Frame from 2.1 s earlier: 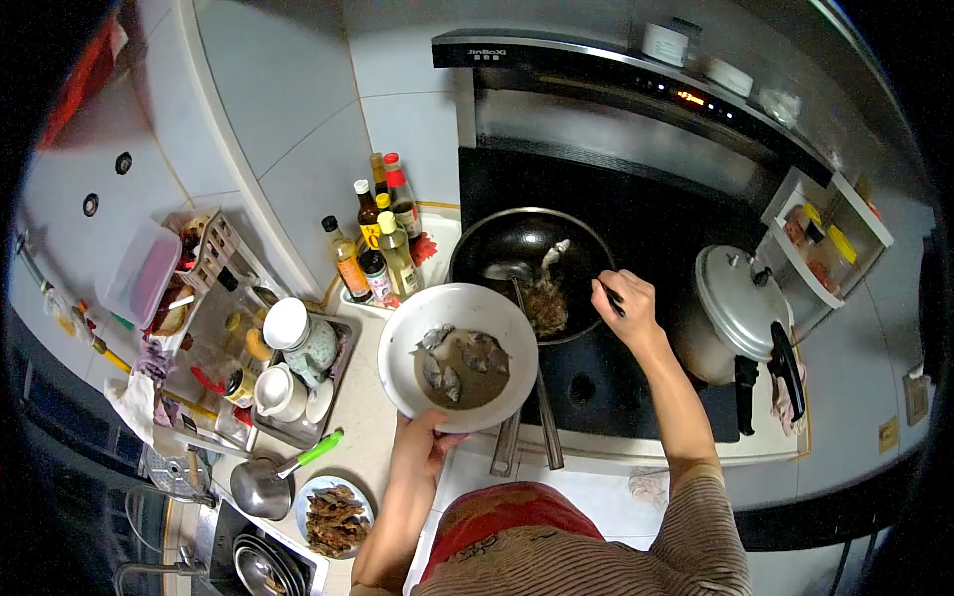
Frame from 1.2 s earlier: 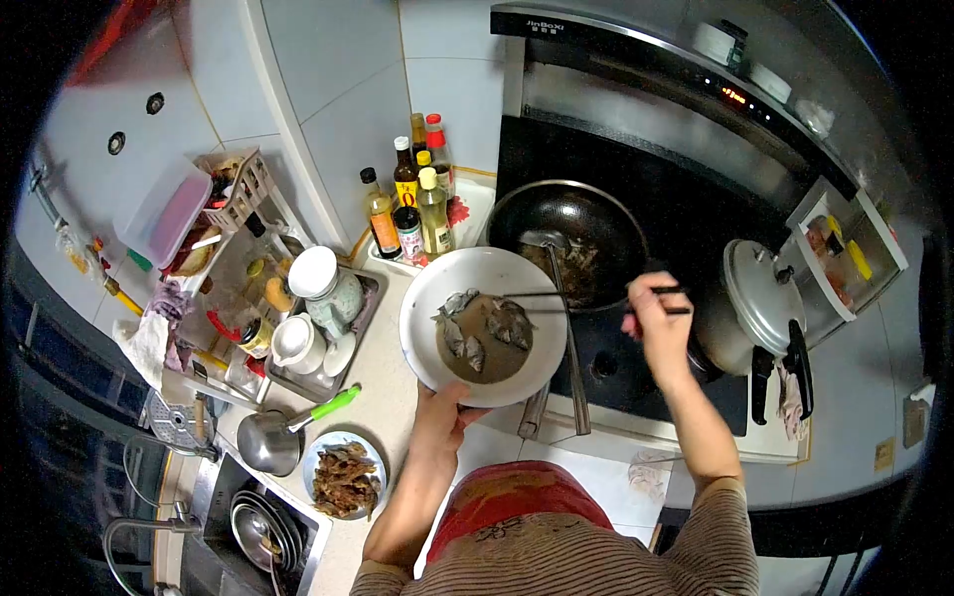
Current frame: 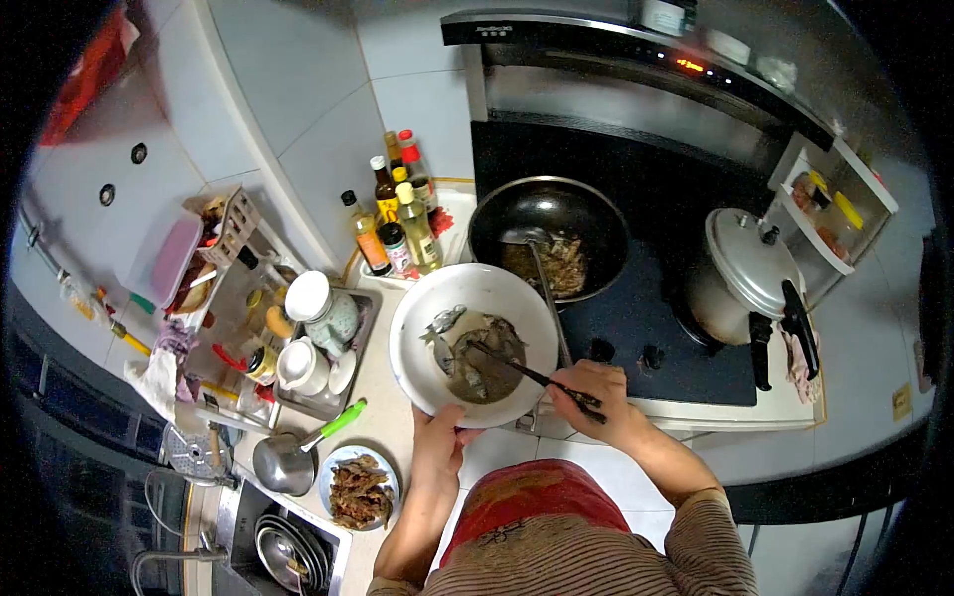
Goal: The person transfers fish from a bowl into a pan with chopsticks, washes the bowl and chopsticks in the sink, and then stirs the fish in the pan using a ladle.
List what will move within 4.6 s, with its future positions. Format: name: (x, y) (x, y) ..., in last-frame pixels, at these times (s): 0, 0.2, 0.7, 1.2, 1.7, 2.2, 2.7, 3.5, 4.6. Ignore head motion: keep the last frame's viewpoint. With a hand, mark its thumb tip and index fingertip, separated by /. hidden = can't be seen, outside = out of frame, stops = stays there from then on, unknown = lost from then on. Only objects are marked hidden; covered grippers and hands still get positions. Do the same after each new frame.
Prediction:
white bowl: (474, 346) (476, 344) (461, 361) (469, 346) (471, 339) (473, 332) (465, 342) (447, 356) (473, 342)
pair of black chopsticks: (538, 378) (538, 374) (529, 371) (542, 351) (530, 358) (517, 348) (568, 283) (500, 355) (633, 288)
small silver fish: (486, 343) (486, 343) (486, 343) (486, 343) (483, 327) (480, 320) (504, 251) hidden hidden
small silver fish: (444, 356) (444, 356) (444, 356) (444, 356) (444, 356) (444, 356) (444, 356) (444, 356) (565, 281)
left hand: (458, 410)/(441, 382) (462, 408)/(446, 381) (447, 427)/(436, 408) (458, 407)/(441, 384) (459, 399)/(440, 375) (457, 390)/(439, 366) (453, 395)/(439, 378) (437, 413)/(419, 387) (458, 395)/(445, 371)
right hand: (550, 397)/(551, 382) (545, 393)/(554, 371) (535, 382)/(540, 365) (558, 362)/(558, 352) (546, 370)/(545, 365) (530, 359)/(526, 351) (566, 282)/(568, 276) (531, 345)/(529, 346) (657, 281)/(652, 283)

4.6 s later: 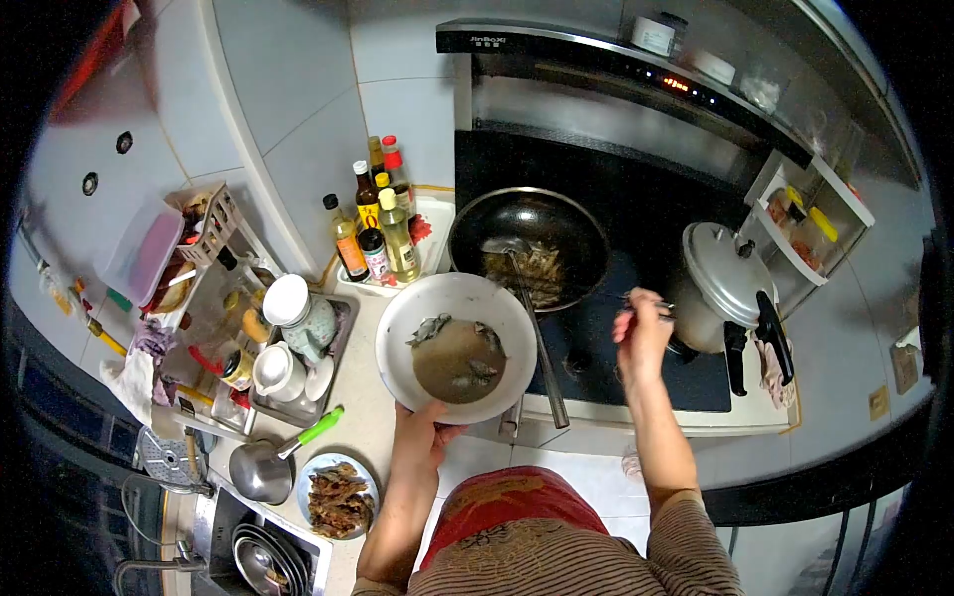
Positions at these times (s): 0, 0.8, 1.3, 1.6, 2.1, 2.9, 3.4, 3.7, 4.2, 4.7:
white bowl: (456, 349) (453, 343) (445, 358) (436, 366) (432, 364) (436, 346) (440, 340) (430, 347) (435, 351) (452, 371)
pair of black chopsticks: (614, 298) (615, 248) (534, 370) (535, 381) (544, 383) (538, 358) (587, 238) (568, 236) (509, 339) (489, 369)
small silver fish: (546, 291) (564, 266) (562, 269) (562, 269) (562, 269) (562, 269) hidden hidden hidden hidden
small silver fish: (470, 380) (470, 380) (470, 380) (470, 380) (470, 380) (464, 332) (544, 228) (532, 240) stops
small silver fish: (429, 328) (429, 328) (429, 328) (429, 328) (429, 328) (429, 328) (429, 328) (429, 328) (429, 328) (419, 346)
left hand: (442, 401)/(427, 378) (442, 400)/(424, 377) (439, 412)/(419, 391) (433, 423)/(410, 400) (428, 423)/(402, 396) (427, 401)/(407, 379) (433, 395)/(412, 371) (423, 402)/(407, 379) (428, 409)/(411, 385) (436, 429)/(421, 396)
right hand: (638, 291)/(633, 293) (630, 233)/(630, 240) (570, 341)/(569, 350) (579, 358)/(575, 366) (583, 369)/(579, 373) (563, 371)/(567, 364) (594, 233)/(597, 231) (573, 226)/(579, 226) (540, 328)/(538, 330) (509, 374)/(508, 369)

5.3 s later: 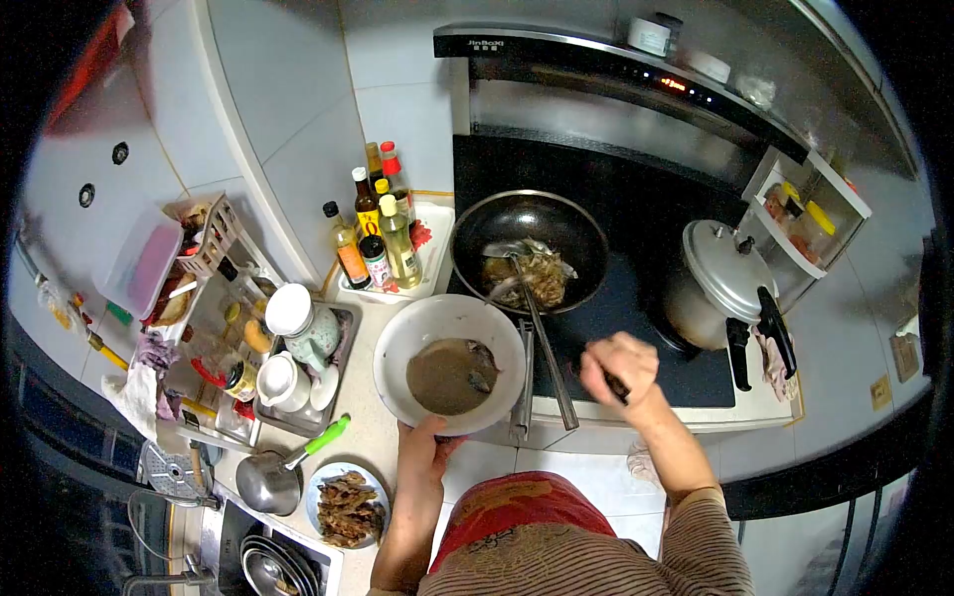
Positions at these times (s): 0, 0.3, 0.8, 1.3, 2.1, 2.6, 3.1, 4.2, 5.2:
pair of black chopsticks: (574, 343) (605, 282) (567, 267) (525, 371) (548, 382) (565, 346) (610, 271) (555, 346) (596, 245)
small silver fish: (507, 286) (562, 254) (533, 244) (516, 258) hidden hidden hidden hidden hidden
small silver fish: (480, 374) (480, 374) (480, 374) (480, 374) (483, 368) (490, 336) (569, 268) (560, 280) hidden
small silver fish: (481, 353) (481, 353) (481, 353) (481, 353) (481, 353) (481, 353) (481, 353) (483, 346) (560, 264)
right hand: (587, 359)/(590, 354) (613, 285)/(619, 283) (567, 270)/(572, 268) (545, 369)/(547, 370) (563, 387)/(565, 382) (589, 345)/(594, 342) (621, 269)/(622, 275) (576, 341)/(581, 346) (607, 230)/(609, 236)

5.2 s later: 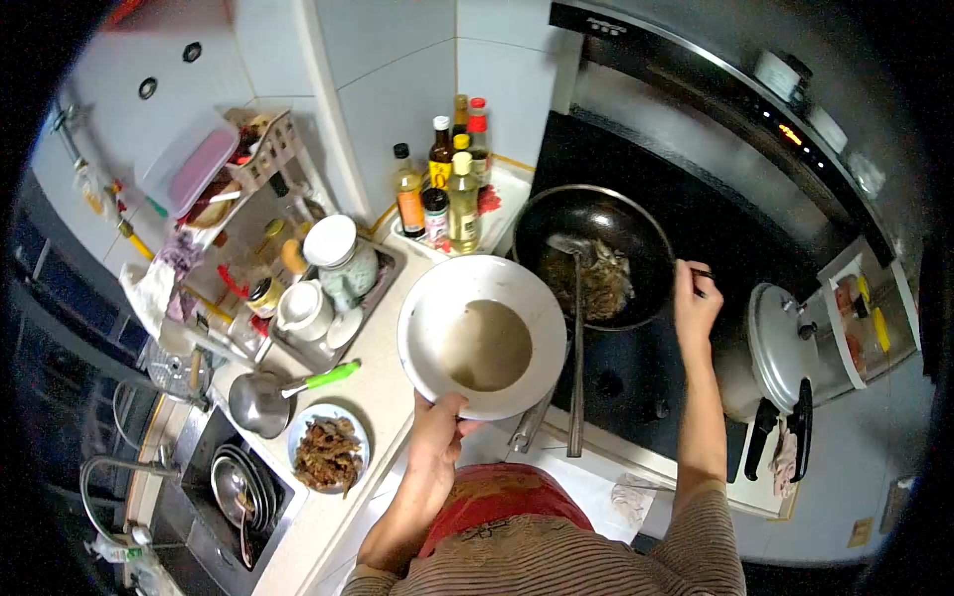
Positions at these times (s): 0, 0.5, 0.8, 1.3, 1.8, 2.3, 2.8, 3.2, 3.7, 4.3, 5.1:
white bowl: (481, 337) (367, 442) (275, 557) outside (179, 564) (197, 547) (215, 541) stops
pair of black chopsticks: (666, 276) (402, 496) (311, 590) outside (206, 585) (194, 559) (213, 552) (213, 552) (220, 547) (227, 542) (222, 569)
left hand: (460, 399)/(444, 369) (361, 495)/(363, 478) outside/(295, 581) outside (194, 587)/(174, 574) (212, 570)/(211, 566) (232, 561)/(236, 559) (191, 552)/(192, 549) (193, 538)/(194, 539) (234, 541)/(229, 540) (204, 552)/(209, 559)
right hand: (682, 264)/(682, 271) (425, 514)/(433, 509) outside/(320, 594) outside (208, 590)/(205, 584) (199, 571)/(190, 563) (185, 517)/(179, 510) (155, 440)/(164, 435) (182, 542)/(183, 544) (219, 540)/(229, 540) (197, 539)/(197, 540)

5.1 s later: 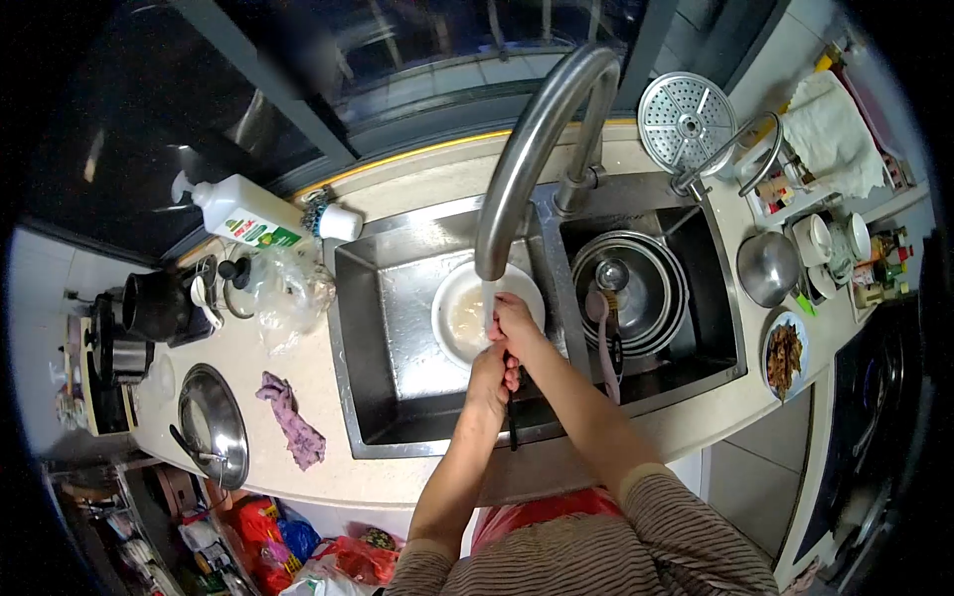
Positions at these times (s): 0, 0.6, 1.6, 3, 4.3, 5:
pair of black chopsticks: (505, 372) (502, 368) (516, 377) (570, 412) (493, 375) (540, 402)
purple dishcloth: (292, 422) (292, 422) (292, 422) (292, 422) (457, 331) (481, 354)
left hand: (497, 333)/(506, 350) (497, 302)/(510, 304) (496, 294)/(511, 296) (439, 315)/(437, 333) (450, 360)/(448, 368) (433, 375)/(459, 352)
right hand: (484, 302)/(481, 303) (496, 295)/(484, 307) (497, 311)/(498, 312) (579, 407)/(554, 401) (500, 368)/(463, 351) (510, 373)/(491, 342)

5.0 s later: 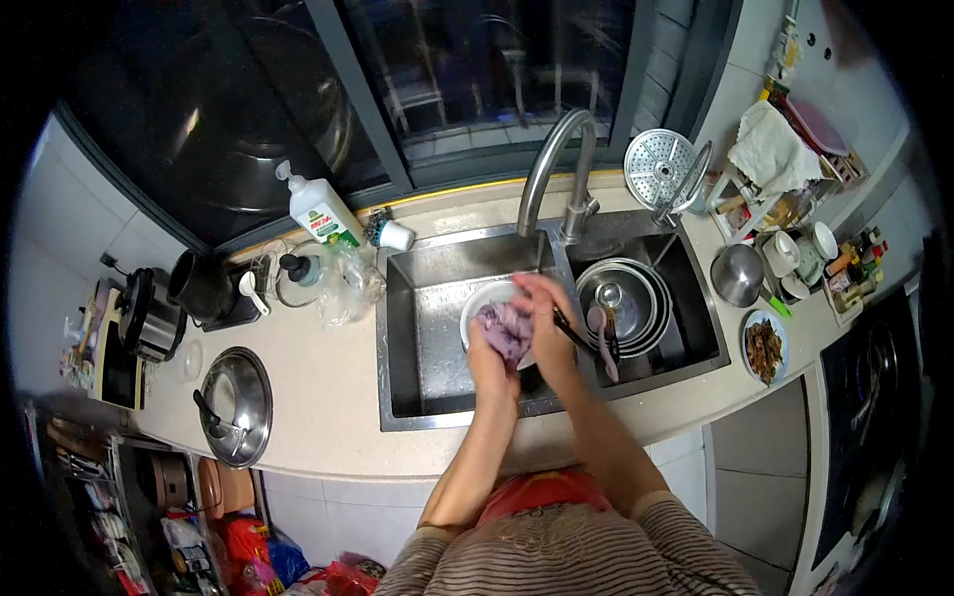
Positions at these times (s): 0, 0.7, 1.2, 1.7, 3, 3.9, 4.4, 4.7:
pair of black chopsticks: (555, 317) (518, 318) (531, 350) (664, 379) (865, 437) (880, 420) (872, 413) (881, 412)
purple dishcloth: (505, 331) (499, 338) (414, 354) hidden hidden hidden hidden hidden
left hand: (476, 317)/(494, 307) (462, 305)/(491, 304) (387, 342)/(372, 345) (392, 374)/(360, 372) (861, 426)/(860, 422) (878, 427)/(883, 419) (875, 413)/(877, 411) (883, 415)/(888, 409)
right hand: (535, 292)/(521, 280) (498, 323)/(489, 307) (524, 337)/(499, 333) (671, 367)/(650, 367) (872, 429)/(863, 424) (890, 422)/(886, 429) (878, 415)/(876, 418) (885, 421)/(883, 424)

